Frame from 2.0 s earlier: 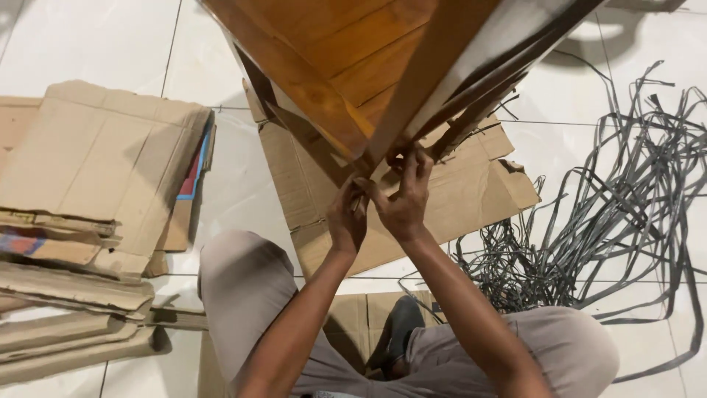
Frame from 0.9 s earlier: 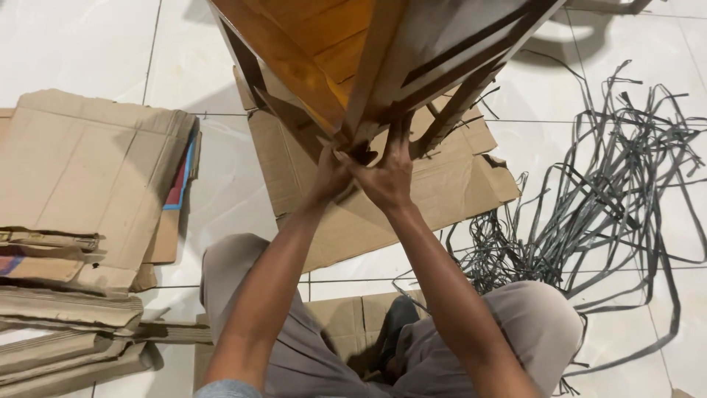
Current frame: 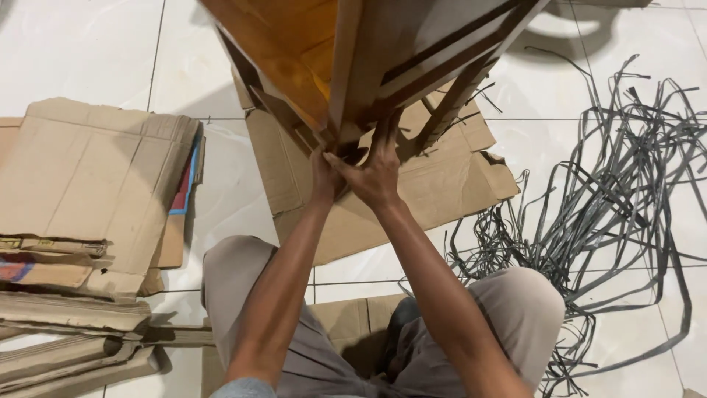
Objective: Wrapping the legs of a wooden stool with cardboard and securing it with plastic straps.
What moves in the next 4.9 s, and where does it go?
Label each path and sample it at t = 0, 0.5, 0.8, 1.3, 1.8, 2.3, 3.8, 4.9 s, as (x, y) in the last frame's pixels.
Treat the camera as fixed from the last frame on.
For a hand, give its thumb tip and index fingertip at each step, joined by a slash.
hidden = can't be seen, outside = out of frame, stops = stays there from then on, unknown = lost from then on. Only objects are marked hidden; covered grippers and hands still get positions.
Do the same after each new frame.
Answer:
brown wooden chair: (342, 61) (351, 63) (342, 62) (354, 54) (345, 62) (347, 59) (356, 52) (350, 59)
large flat cardboard sheet: (376, 175) (376, 175) (376, 175) (376, 175) (375, 173) (370, 168) (350, 174) (348, 164)
left hand: (344, 148)/(340, 138) (353, 149)/(351, 140) (347, 146)/(344, 137) (341, 119)/(350, 116) (334, 150)/(344, 148) (304, 120)/(311, 120) (251, 77)/(245, 84) (257, 89)/(260, 92)
right hand: (326, 154)/(388, 104) (331, 161)/(389, 112) (328, 155)/(389, 104) (335, 134)/(394, 88) (347, 162)/(398, 104) (436, 81)/(447, 66) (461, 86)/(452, 74) (467, 127)/(447, 109)

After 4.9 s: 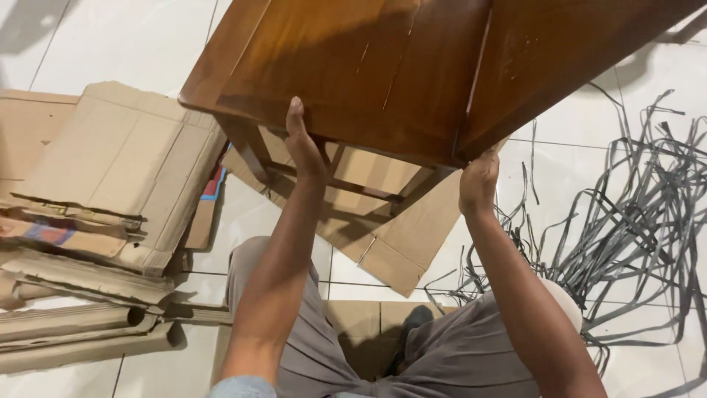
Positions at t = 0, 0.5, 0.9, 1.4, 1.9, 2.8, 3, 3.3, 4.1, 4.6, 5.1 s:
brown wooden chair: (387, 77) (366, 71) (363, 71) (381, 69) (386, 78) (415, 82) (388, 78) stops
folded cardboard strip: (88, 350) (88, 350) (88, 350) (88, 350) (88, 350) (88, 350) (88, 350) (88, 350) (88, 350) (90, 339) (152, 312)
left hand: (290, 96)/(291, 97) (279, 67)/(282, 74) (284, 72)/(289, 81) (309, 80)/(332, 85) (315, 91)/(329, 97) (297, 187)/(295, 185) (265, 213)/(264, 210) (221, 256)/(212, 252) (190, 293)/(188, 287) (154, 320)/(157, 328) (209, 298)/(211, 293)
right hand: (496, 151)/(476, 129) (473, 148)/(458, 124) (447, 147)/(455, 123) (482, 131)/(472, 121) (478, 140)/(479, 117) (413, 182)/(448, 175) (351, 204)/(377, 189) (298, 269)/(305, 244) (294, 275)/(300, 262) (295, 273)/(301, 261) (289, 265)/(296, 256)

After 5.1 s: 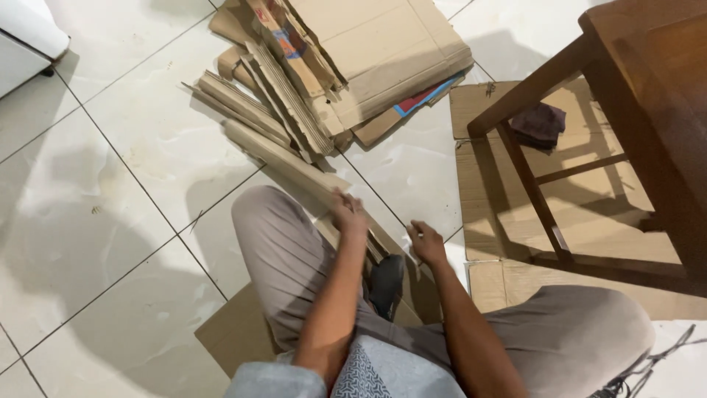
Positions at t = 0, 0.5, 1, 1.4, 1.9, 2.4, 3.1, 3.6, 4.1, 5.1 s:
folded cardboard strip: (289, 166) (393, 209) (495, 184) (545, 228) (588, 311) (607, 301) (602, 292) (580, 289) (574, 289) (597, 297)
left hand: (334, 194)/(335, 191) (434, 275)/(440, 274) (453, 261)/(448, 250) (540, 258)/(547, 236) (549, 290)/(562, 283) (562, 283)/(569, 273) (562, 297)/(586, 263) (560, 265)/(568, 265) (560, 311)/(579, 269) (591, 319)/(596, 263)
right hand: (408, 228)/(413, 224) (412, 235)/(416, 233) (453, 244)/(474, 232) (464, 277)/(490, 260) (558, 314)/(592, 309) (601, 310)/(652, 303) (590, 296)/(637, 291) (575, 305)/(608, 296) (587, 346)/(602, 340) (512, 338)/(505, 335)

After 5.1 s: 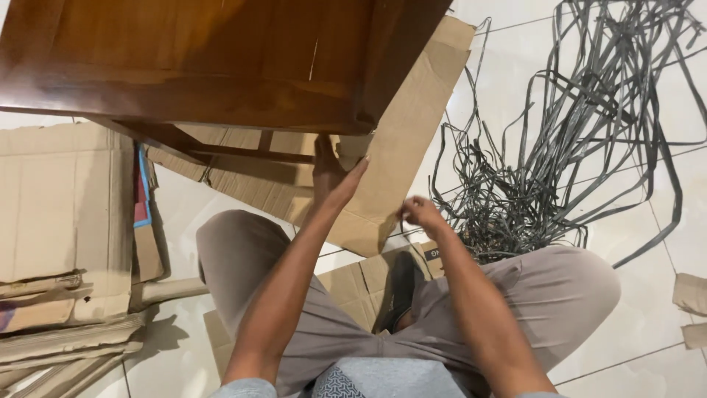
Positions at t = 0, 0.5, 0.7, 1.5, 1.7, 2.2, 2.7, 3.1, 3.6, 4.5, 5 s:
short black plastic strap: (404, 227) (429, 174) (416, 178) (390, 192) (390, 197) (388, 198) (384, 205) (362, 154) (365, 151) (378, 139) (390, 118)
left hand: (373, 161)/(332, 130) (369, 164)/(344, 131) (367, 164)/(343, 130) (337, 146)/(343, 139) (327, 137)/(330, 124) (321, 136)/(329, 132) (332, 149)/(332, 144) (333, 158)/(333, 161) (355, 172)/(354, 175) (364, 168)/(362, 167) (368, 160)/(364, 157)
right hand: (403, 205)/(401, 207) (405, 118)/(407, 113) (381, 123)/(379, 117) (349, 152)/(356, 125) (343, 151)/(351, 125) (347, 150)/(354, 124) (347, 150)/(355, 119) (370, 148)/(363, 128) (375, 140)/(373, 142) (385, 145)/(387, 150) (403, 114)/(399, 117)

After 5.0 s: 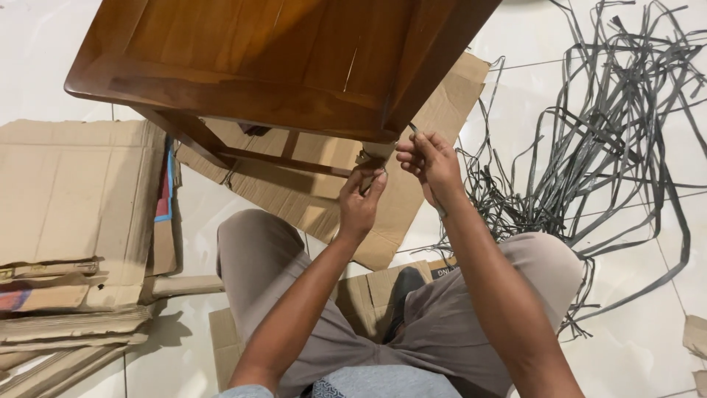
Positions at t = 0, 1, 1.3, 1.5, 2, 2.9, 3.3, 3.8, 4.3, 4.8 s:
short black plastic strap: (409, 138) (374, 168) (367, 171) (364, 168) (361, 163) (353, 161) (381, 155) (384, 156) (385, 154) (398, 140)
left hand: (385, 176)/(381, 173) (380, 182)/(380, 181) (381, 188)/(378, 187) (382, 190)/(376, 189) (367, 181)/(367, 177) (356, 178)/(368, 161) (358, 169)/(358, 171) (360, 164)/(358, 170) (358, 160)/(359, 165) (362, 169)/(362, 173)
right hand: (421, 135)/(417, 138) (378, 178)/(382, 184) (370, 179)/(375, 187) (362, 174)/(370, 184) (348, 165)/(353, 173) (337, 189)/(335, 172) (400, 126)/(395, 137) (383, 125)/(378, 127) (387, 125)/(382, 127) (398, 122)/(401, 128)

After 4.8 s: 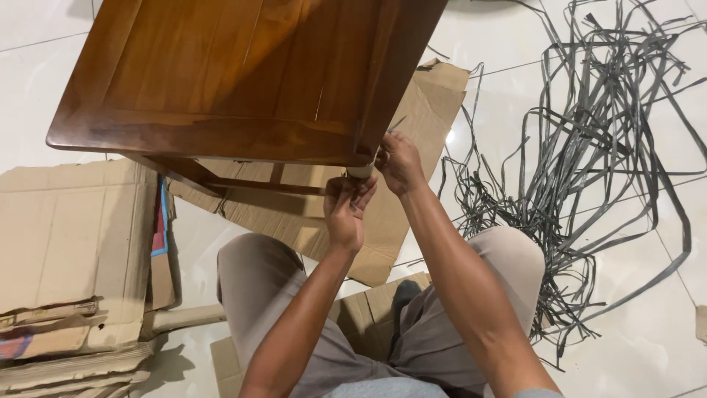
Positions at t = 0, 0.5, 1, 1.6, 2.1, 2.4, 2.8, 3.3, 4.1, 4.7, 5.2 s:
short black plastic strap: (381, 149) (381, 161) (372, 177) (367, 178) (364, 187) (364, 186) (368, 185) (360, 181) stops
left hand: (348, 181)/(348, 185) (353, 180)/(351, 183) (364, 184)/(359, 181) (360, 170)/(357, 171) (356, 179)/(354, 177) (365, 181)/(362, 177) (369, 182)/(363, 179) (367, 196)/(364, 194) (365, 186)/(363, 183) (361, 185)/(359, 185) (362, 180)/(355, 184)
right hand: (380, 131)/(384, 137) (403, 148)/(401, 153) (393, 166)/(390, 172) (398, 174)/(394, 180) (382, 186)/(379, 189) (379, 189)/(380, 190) (382, 176)/(381, 178) (364, 183)/(367, 181) (356, 185)/(357, 185) (367, 184)/(366, 178) (367, 178)/(366, 178)

